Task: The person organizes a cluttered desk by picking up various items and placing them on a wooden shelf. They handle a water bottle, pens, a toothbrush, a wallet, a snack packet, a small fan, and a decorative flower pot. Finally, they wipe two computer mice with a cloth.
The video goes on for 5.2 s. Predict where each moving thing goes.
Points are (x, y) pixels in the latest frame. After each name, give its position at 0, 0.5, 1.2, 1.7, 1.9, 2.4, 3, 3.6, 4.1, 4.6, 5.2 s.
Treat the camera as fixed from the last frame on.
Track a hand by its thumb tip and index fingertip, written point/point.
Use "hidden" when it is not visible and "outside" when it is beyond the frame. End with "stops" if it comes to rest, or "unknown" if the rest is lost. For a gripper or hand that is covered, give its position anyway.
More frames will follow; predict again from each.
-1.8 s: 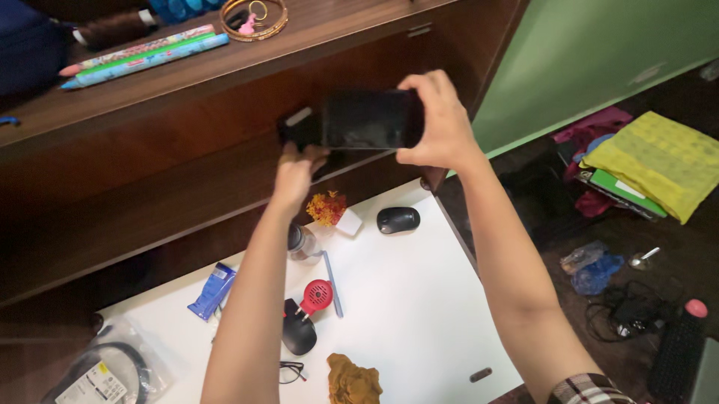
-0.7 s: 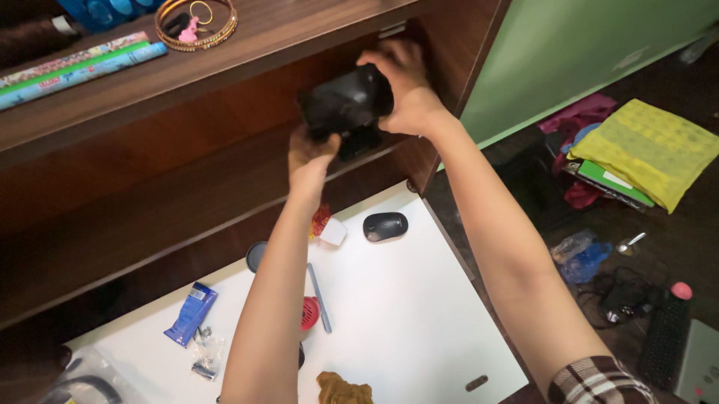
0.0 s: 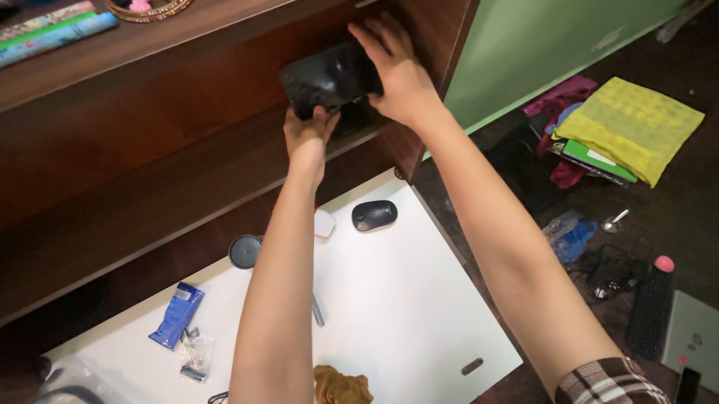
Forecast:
black smartphone: (329, 80) (313, 82) (321, 82) (315, 79) stops
black phone stand: (351, 118) (345, 121) (349, 118) (329, 115) stops
clear water bottle with dark cap: (249, 254) (249, 254) (249, 254) (249, 254) (249, 254) (249, 254) (218, 285) outside outside outside outside
left hand: (320, 107)/(313, 98) (324, 113)/(303, 101) (325, 123)/(316, 116) (344, 171)/(316, 134) (352, 171)/(318, 133) (349, 215)/(322, 165) (202, 363)/(189, 347) outside outside outside outside
right hand: (372, 99)/(353, 29) (358, 102)/(339, 36) (378, 113)/(371, 57) (355, 123)/(365, 120) (358, 112)/(365, 110) (353, 161)/(358, 148) (211, 309)/(215, 258) outside/(17, 365) outside outside outside

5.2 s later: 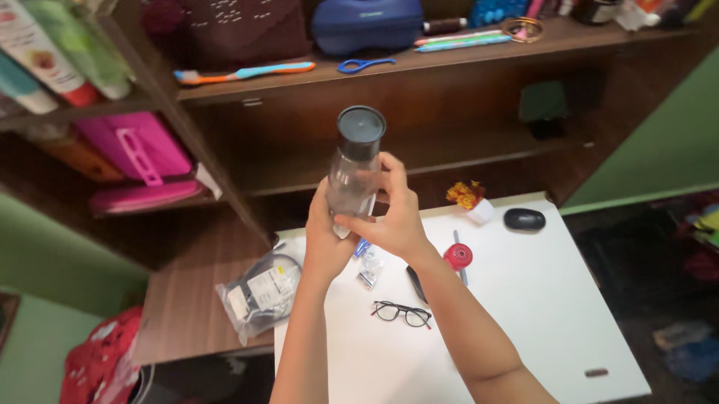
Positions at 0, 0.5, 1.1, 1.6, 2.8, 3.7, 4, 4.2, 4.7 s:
clear water bottle with dark cap: (355, 171) (401, 156) (577, 81) (636, 16) (591, 10) (578, 23) stops
left hand: (368, 224)/(333, 174) (411, 213)/(378, 156) (555, 172)/(537, 102) (620, 94)/(628, 18) (597, 93)/(617, 32) (559, 177)/(557, 122) (478, 228)/(463, 186) (425, 261)/(405, 224) (353, 304)/(333, 281)
right hand: (340, 220)/(373, 155) (384, 203)/(427, 143) (554, 123)/(645, 60) (663, 5)/outside (622, 8)/outside (585, 136)/(594, 123) (485, 204)/(488, 187) (432, 245)/(431, 226) (377, 264)/(363, 248)

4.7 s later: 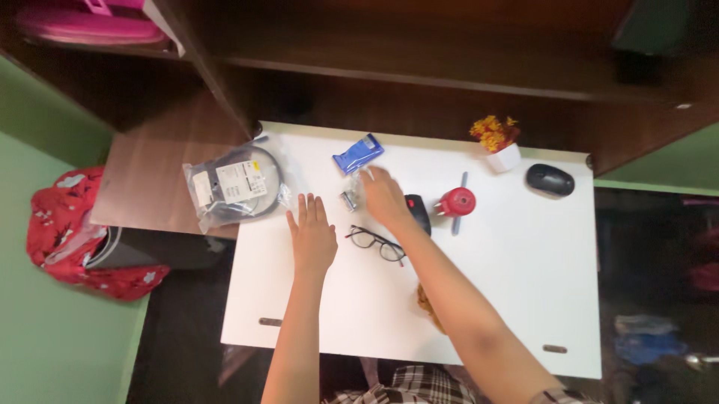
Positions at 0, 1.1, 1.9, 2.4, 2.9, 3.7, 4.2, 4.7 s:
blue Horlicks packet: (357, 154) (366, 181) (510, 150) outside outside outside outside outside
left hand: (333, 227)/(316, 197) (366, 166)/(363, 161) (495, 134)/(483, 135) outside outside outside outside outside
right hand: (371, 189)/(360, 168) (363, 182)/(360, 174) (539, 185)/(574, 141) outside outside outside outside outside

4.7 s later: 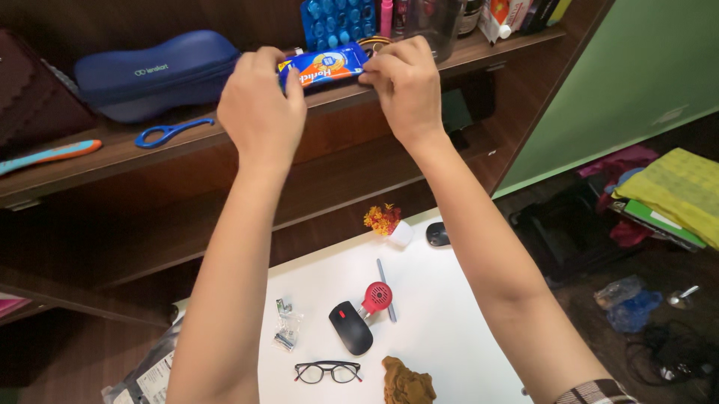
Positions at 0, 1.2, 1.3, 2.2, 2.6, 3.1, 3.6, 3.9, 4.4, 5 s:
blue Horlicks packet: (326, 66) (328, 64) (328, 64) (328, 64) (329, 59) (337, 57) (367, 33) (408, 54) (551, 23) outside
blue pill blister pack: (338, 21) (338, 21) (341, 44) (341, 8) stops
left hand: (293, 70)/(280, 62) (315, 110)/(295, 74) (317, 103)/(296, 69) (322, 6)/outside (323, 5)/(303, 0) (309, 26)/(293, 38) (314, 60)/(299, 54) (389, 57)/(396, 68) outside/(509, 26) (546, 26)/(551, 40)
right hand: (365, 72)/(370, 64) (385, 70)/(379, 54) (384, 59)/(373, 37) (359, 38)/(351, 24) (347, 73)/(336, 54) (365, 66)/(357, 53) (397, 46)/(396, 40) (430, 79)/(433, 72) (578, 64)/(581, 38) outside

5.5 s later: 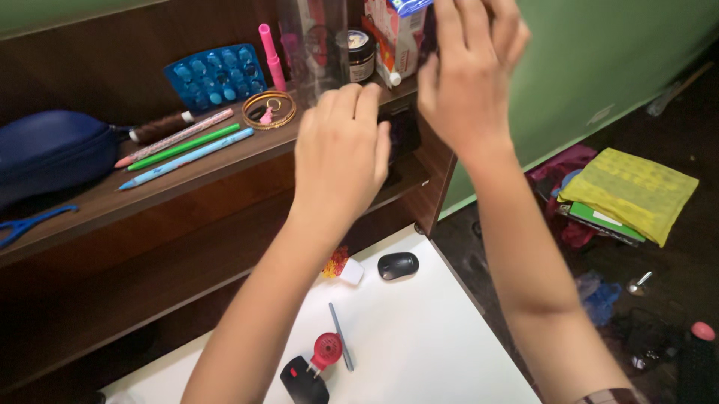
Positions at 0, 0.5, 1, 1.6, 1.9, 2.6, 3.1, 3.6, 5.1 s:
metal nail clipper: (230, 367) (230, 367) (230, 367) (230, 367) (226, 362) (200, 382) (176, 381) (129, 336) (174, 161)
left hand: (383, 131)/(372, 92) (257, 313)/(224, 262) outside outside outside outside outside/(139, 388) (73, 349)/(89, 331) (144, 206)/(115, 169)
right hand: (439, 66)/(442, 10) (296, 281)/(279, 243) (207, 402)/(185, 371) outside/(214, 366) (203, 384)/(211, 363) (170, 394)/(171, 378) outside/(135, 400) (75, 400)/(78, 374) (184, 165)/(179, 153)

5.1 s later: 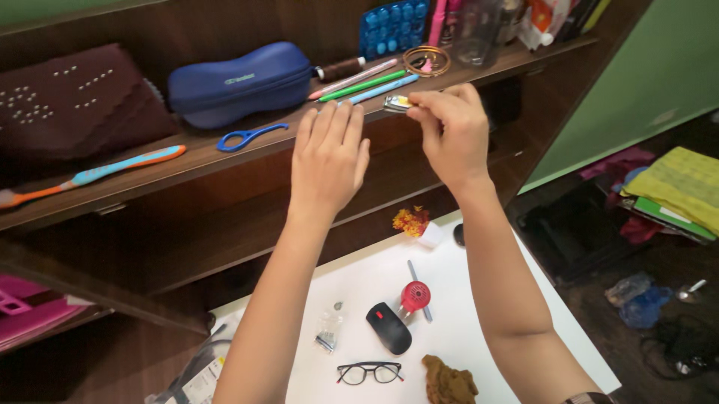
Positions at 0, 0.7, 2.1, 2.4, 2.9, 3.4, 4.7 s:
metal nail clipper: (399, 104) (461, 102) (390, 66) (390, 61) (395, 72) hidden hidden
bunch of blue, green and pink pens: (362, 85) (392, 82) (361, 144) (371, 146) (387, 166) (403, 249) (440, 282)
left hand: (364, 140)/(356, 106) (377, 102)/(365, 90) (332, 158)/(329, 148) (340, 163)/(339, 151) (358, 183)/(358, 177) (389, 248)/(394, 243) (359, 297)/(356, 283)
right hand: (412, 107)/(415, 96) (472, 107)/(478, 93) (397, 77)/(398, 68) (390, 74)/(397, 68) (416, 147)/(412, 133) (409, 256)/(410, 249) (393, 314)/(389, 305)

